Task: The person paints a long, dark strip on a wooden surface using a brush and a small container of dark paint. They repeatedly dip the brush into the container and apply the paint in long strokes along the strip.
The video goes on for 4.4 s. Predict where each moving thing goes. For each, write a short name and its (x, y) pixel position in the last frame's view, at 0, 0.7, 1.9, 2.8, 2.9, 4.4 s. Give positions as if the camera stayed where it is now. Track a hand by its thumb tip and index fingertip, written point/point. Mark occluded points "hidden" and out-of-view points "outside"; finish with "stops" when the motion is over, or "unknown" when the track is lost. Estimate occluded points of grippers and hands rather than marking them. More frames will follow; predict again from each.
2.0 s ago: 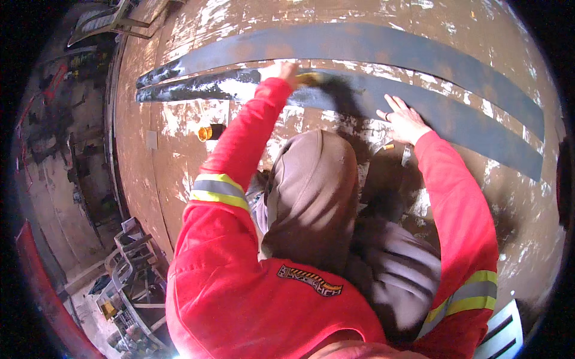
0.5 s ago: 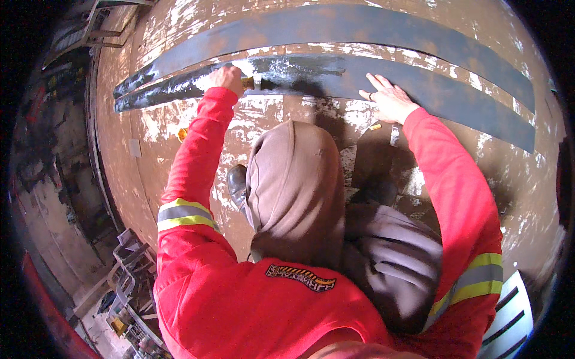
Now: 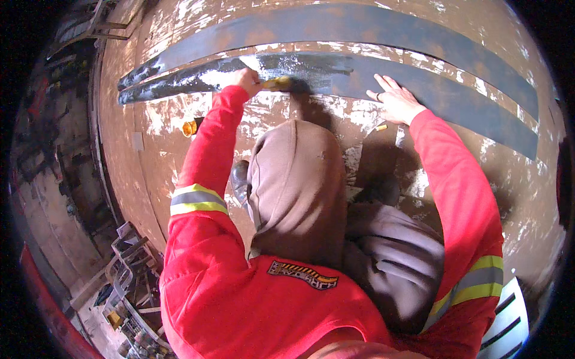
yellow-handled paintbrush: (271, 84) (311, 84) (173, 137) (187, 133) (185, 134) (188, 145)
left hand: (261, 85)/(257, 82) (301, 85)/(296, 82) (165, 145)/(165, 141) (184, 137)/(182, 135) (183, 140)/(181, 137) (194, 156)/(193, 153)
right hand: (386, 112)/(370, 92) (384, 114)/(368, 93) (241, 119)/(236, 104) (209, 135)/(205, 118) stops

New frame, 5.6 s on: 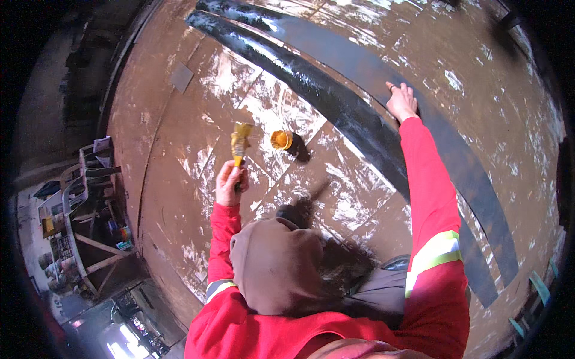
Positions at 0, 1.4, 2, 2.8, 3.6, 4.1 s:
yellow-handled paintbrush: (239, 148) (311, 40) (314, 30) (319, 26) (305, 39) (291, 36)
left hand: (233, 167)/(237, 162) (297, 34)/(298, 33) (311, 28)/(309, 24) (310, 23)/(305, 18) (296, 33)/(294, 30) (285, 35)/(283, 32)
right hand: (392, 98)/(387, 85) (373, 94)/(372, 81) (357, 86)/(356, 71) stops

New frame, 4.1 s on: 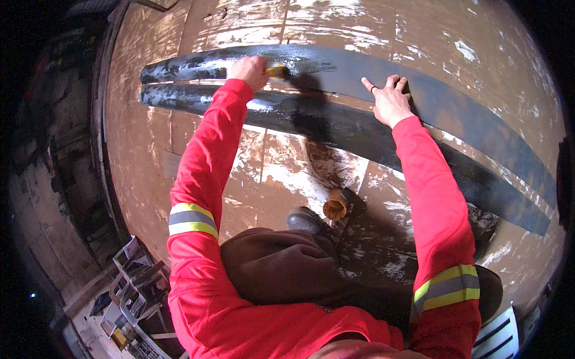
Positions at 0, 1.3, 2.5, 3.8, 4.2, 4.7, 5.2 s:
yellow-handled paintbrush: (273, 72) (226, 58) (279, 47) (230, 71) (246, 75) (242, 74) (265, 67)
left hand: (266, 73)/(261, 71) (235, 60)/(224, 56) (275, 43)/(271, 40) (236, 70)/(224, 66) (237, 77)/(231, 76) (230, 74)/(226, 74) (256, 66)/(250, 62)

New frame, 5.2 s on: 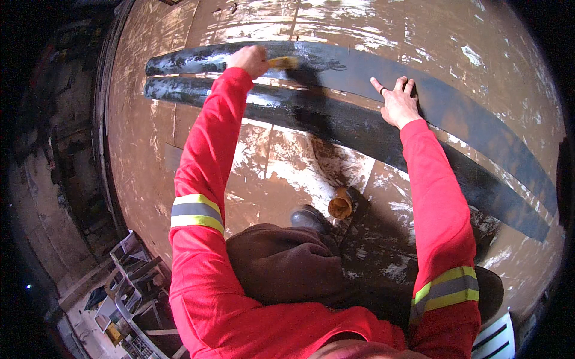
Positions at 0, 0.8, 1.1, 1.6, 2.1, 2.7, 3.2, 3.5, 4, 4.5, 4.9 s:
yellow-handled paintbrush: (277, 63) (305, 55) (315, 57) (313, 47) (273, 48) (300, 110) (323, 127) (320, 125) (328, 212) (343, 205) (342, 199)
left hand: (268, 62)/(262, 58) (298, 52)/(285, 45) (312, 57)/(302, 50) (305, 43)/(299, 39) (268, 54)/(261, 49) (281, 121)/(272, 113) (302, 136)/(296, 126) (297, 130)/(291, 121) (307, 207)/(310, 202) (327, 212)/(332, 209) (331, 203)/(333, 199)
right hand: (388, 105)/(376, 81) (389, 108)/(378, 81) (388, 108)/(379, 82) (391, 107)/(384, 87) (392, 109)/(385, 87) (399, 127)/(401, 118) (379, 114)/(378, 109) (398, 119)/(403, 116) (358, 218)/(367, 200) (345, 207)/(351, 188) (347, 208)/(352, 189)

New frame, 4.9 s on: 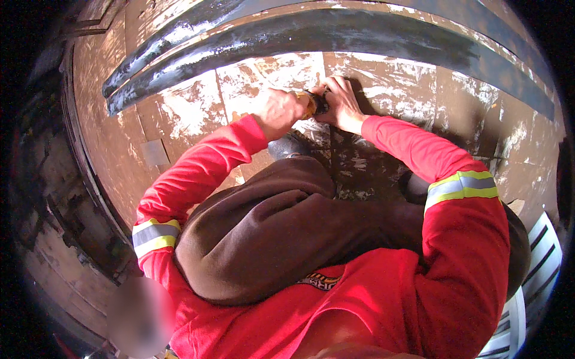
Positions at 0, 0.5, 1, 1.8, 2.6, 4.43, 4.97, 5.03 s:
yellow-handled paintbrush: (303, 101) (278, 116) (271, 125) (275, 125) (260, 111) outside outside outside
left hand: (292, 110)/(293, 104) (264, 126)/(257, 121) (260, 142)/(254, 140) (263, 143)/(265, 143) (245, 134)/(250, 129) outside outside outside
right hand: (318, 116)/(313, 92) (318, 117)/(311, 90) (317, 117)/(309, 90) (316, 115)/(308, 88) (336, 67)/(330, 55) (372, 12)/outside stops

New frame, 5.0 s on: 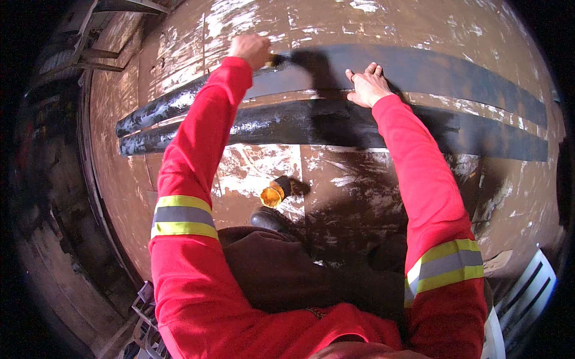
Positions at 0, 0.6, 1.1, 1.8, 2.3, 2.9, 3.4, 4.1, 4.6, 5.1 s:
yellow-handled paintbrush: (273, 59) (254, 78) (247, 80) (239, 83) (201, 103) (286, 63) (281, 65) (261, 87) (258, 86) (287, 79)
left hand: (264, 50)/(260, 50) (250, 71)/(242, 67) (242, 76)/(233, 71) (231, 87)/(227, 85) (202, 100)/(191, 99) (279, 65)/(270, 61) (271, 64)/(268, 63) (265, 85)/(252, 78) (249, 82)/(246, 80) (276, 77)/(274, 76)

